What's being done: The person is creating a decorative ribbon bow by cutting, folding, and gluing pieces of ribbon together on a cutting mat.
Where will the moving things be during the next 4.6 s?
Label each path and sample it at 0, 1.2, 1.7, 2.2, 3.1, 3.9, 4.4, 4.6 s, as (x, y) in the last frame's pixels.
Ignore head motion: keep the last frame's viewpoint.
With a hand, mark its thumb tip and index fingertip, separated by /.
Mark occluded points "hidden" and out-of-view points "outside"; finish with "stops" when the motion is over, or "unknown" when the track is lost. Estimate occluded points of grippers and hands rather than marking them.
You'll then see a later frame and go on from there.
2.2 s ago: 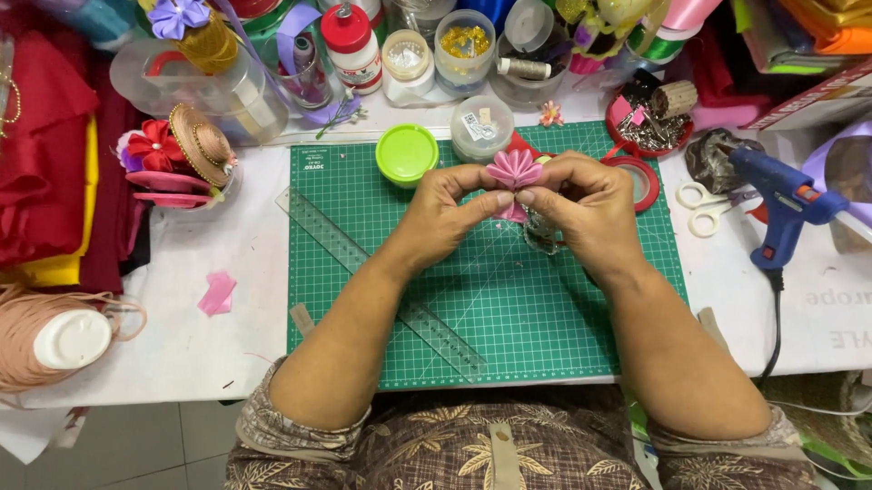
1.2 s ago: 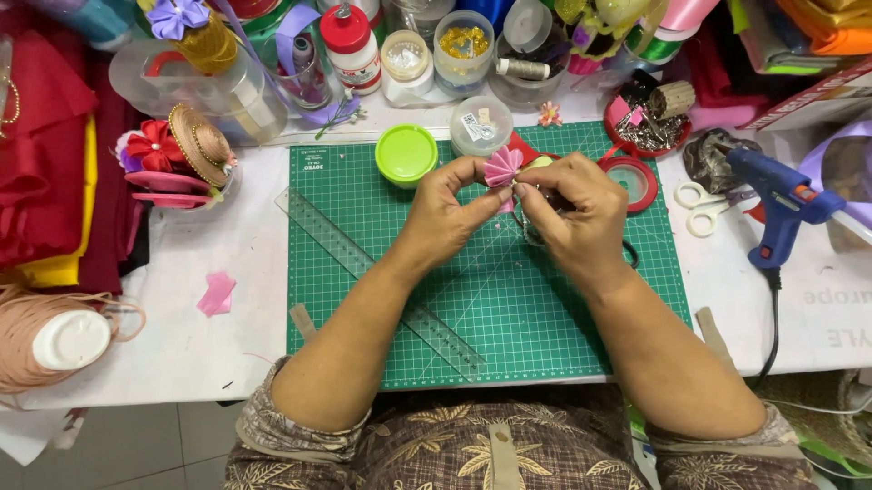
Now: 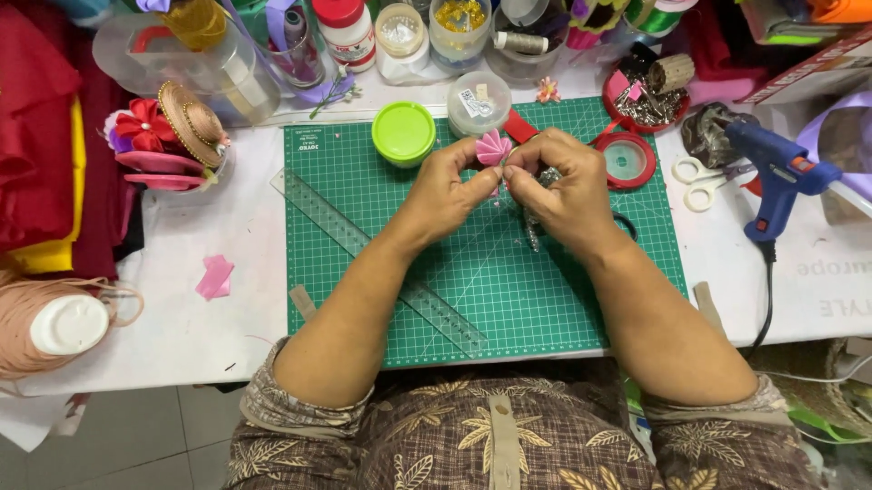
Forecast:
pink ribbon bow: (495, 158) (488, 160) (490, 158) (492, 159) (463, 136) (346, 87) (353, 89) (356, 89)
black-handled scissors: (621, 225) (653, 290) (545, 264) (541, 258) (674, 254) (670, 276) hidden hidden
silver rhinestone trim bundle: (537, 207) (537, 207) (537, 207) (537, 207) (537, 207) (544, 187) outside outside
left hand: (505, 171)/(510, 161) (495, 167)/(509, 164) (504, 160)/(512, 153) (508, 160)/(513, 150) (472, 137)/(481, 134) (347, 78)/(355, 75) (353, 82)/(362, 81) (357, 82)/(367, 84)
right hand: (504, 169)/(508, 170) (669, 329)/(680, 318) (547, 304)/(547, 299) (537, 289)/(541, 292) (691, 281)/(703, 273) (571, 186)/(559, 166) (513, 43)/(501, 27) outside

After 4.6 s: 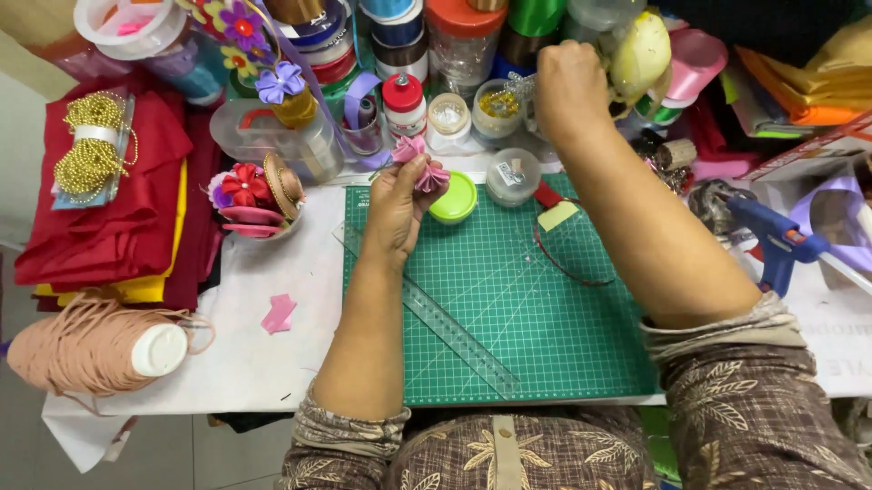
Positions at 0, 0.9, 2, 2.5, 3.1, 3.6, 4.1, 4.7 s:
pink ribbon bow: (420, 162) (421, 164) (418, 164) (418, 162) (417, 162) (419, 161) (419, 164) (529, 252)
silver rhinestone trim bundle: (523, 90) (493, 102) (493, 102) hidden hidden hidden hidden hidden
clear round container with label: (512, 176) (512, 176) (513, 75) (499, 83) stops
left hand: (423, 157)/(429, 158) (423, 159)/(430, 158) (421, 158)/(426, 157) (419, 157)/(425, 157) (420, 158)/(425, 157) (420, 158)/(427, 156) (422, 158)/(426, 157) (489, 265)/(511, 259)
right hand: (574, 87)/(560, 84) (508, 113)/(506, 90) (503, 87)/(522, 55) (490, 99)/(503, 65) (494, 110)/(497, 69) (492, 104)/(504, 70) (493, 123)/(500, 70) (493, 121)/(497, 70)

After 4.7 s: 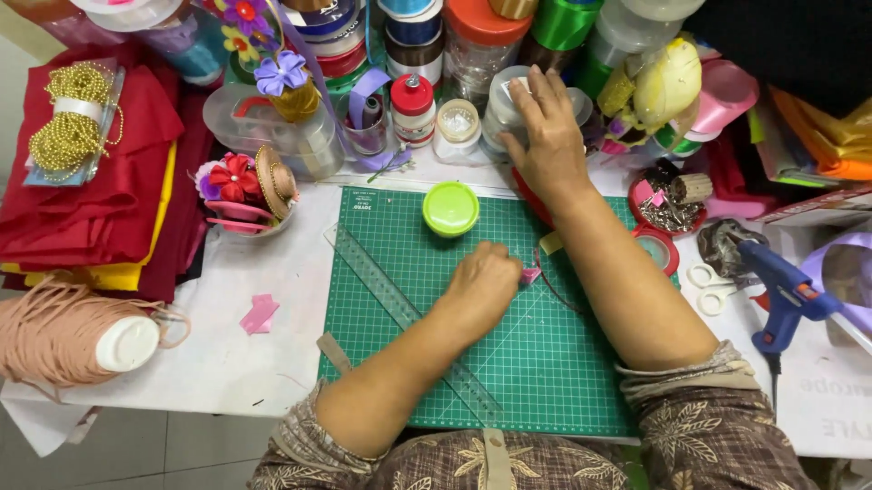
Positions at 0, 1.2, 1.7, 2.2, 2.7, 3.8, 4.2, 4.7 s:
pink ribbon bow: (527, 275) (510, 262) stops
lime green lid: (450, 206) (450, 206) (450, 206) (450, 206) (450, 206) (450, 206) (450, 206) (465, 222)
left hand: (484, 284)/(508, 280) (514, 144)/(495, 70) (520, 143)/(497, 72) (489, 125)/(495, 69) (501, 136)/(493, 69) (509, 152)/(497, 71) (467, 248)/(462, 170) (484, 244)/(452, 157)
right hand: (504, 135)/(514, 83) (525, 129)/(525, 83) (522, 131)/(533, 97) (508, 129)/(534, 105) (504, 121)/(544, 111) (511, 129)/(544, 66) (537, 169)/(534, 157) (459, 249)/(452, 197)

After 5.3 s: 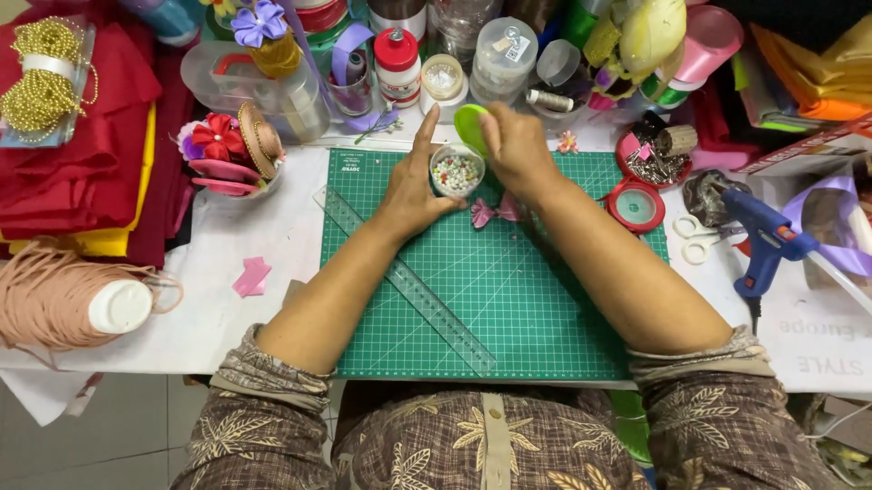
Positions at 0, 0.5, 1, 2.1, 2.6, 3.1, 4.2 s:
lime green lid: (473, 128) (517, 148) (517, 148) hidden (510, 147) (521, 128) (505, 179)
small clear tub of beads: (456, 171) (458, 171) (458, 171) (458, 171) (458, 171) (469, 178) (497, 191)
small silver rhinestone piece: (396, 37) (396, 37) hidden (456, 153) (447, 167) hidden hidden
left hand: (470, 209)/(435, 108) (400, 102)/(408, 70) (392, 39)/(386, 44) (439, 156)/(442, 158) (436, 203)/(429, 152) (477, 209)/(457, 151) (516, 210)/(496, 145)
right hand: (477, 118)/(475, 109) (497, 79)/(515, 18) (511, 51)/(519, 38) (467, 157)/(464, 147) (507, 168)/(514, 140) (523, 140)/(516, 130) (495, 174)/(489, 147)

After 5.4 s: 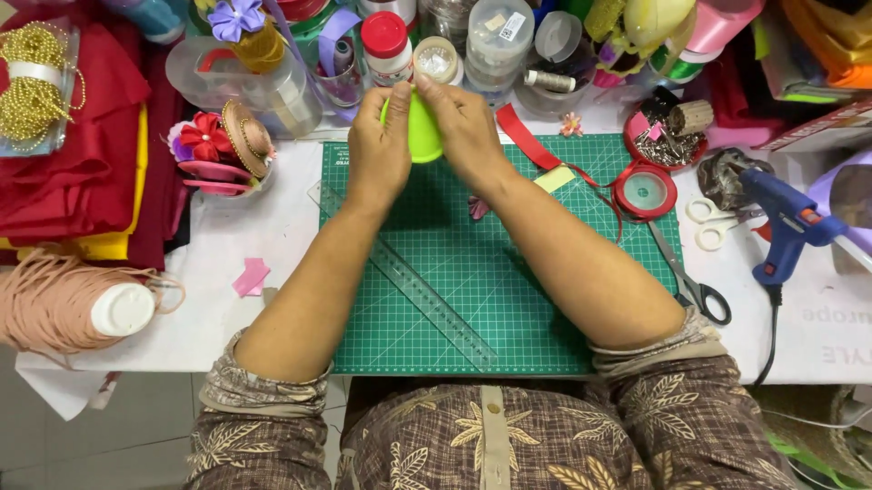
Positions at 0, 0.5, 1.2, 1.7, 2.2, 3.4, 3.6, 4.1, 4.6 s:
pink ribbon bow: (478, 207) (478, 207) (499, 199) (537, 215) (542, 260) (556, 268) (553, 268) (548, 268) (544, 270)
lime green lid: (416, 127) (401, 26) (389, 32) hidden hidden hidden hidden hidden hidden
small clear tub of beads: (416, 143) (401, 49) (392, 46) (392, 46) hidden hidden hidden hidden hidden
left hand: (403, 87)/(410, 103) (429, 58)/(368, 23) (486, 169)/(480, 141) (531, 222)/(510, 172) (530, 246)/(518, 215) (550, 269)/(522, 214) (550, 266)/(516, 211) (548, 269)/(506, 208) (544, 271)/(498, 204)
right hand: (420, 79)/(425, 122) (531, 84)/(515, 70) (511, 201)/(506, 189) (542, 216)/(540, 202) (545, 262)/(549, 239) (559, 259)/(554, 251) (556, 261)/(551, 254) (550, 261)/(547, 257) (552, 262)/(545, 261)

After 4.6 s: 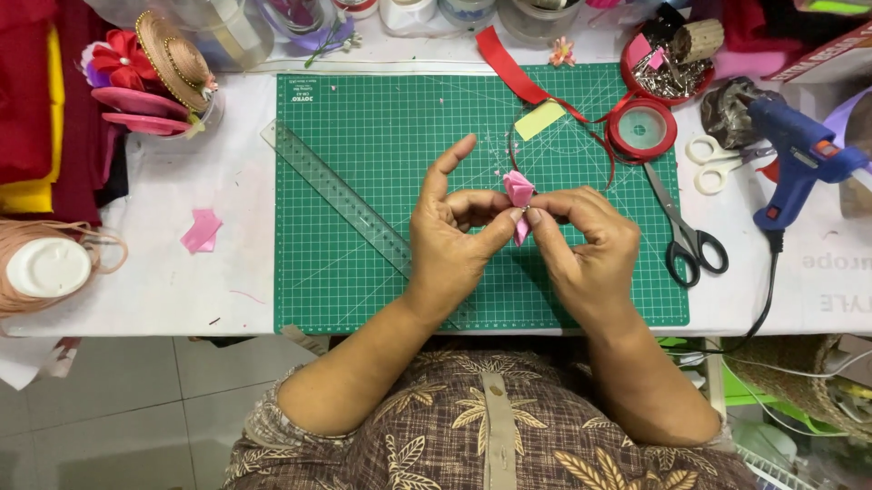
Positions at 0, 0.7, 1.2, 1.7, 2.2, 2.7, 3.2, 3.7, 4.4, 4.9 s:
right hand: (533, 203)/(525, 203) (530, 209)/(521, 212) (530, 209)/(524, 209) (526, 209)/(523, 211) (528, 205)/(524, 210) (527, 204)/(522, 204) (528, 204)/(521, 206) (545, 215)/(529, 208) (792, 212)/(867, 196) (781, 175)/(854, 148)

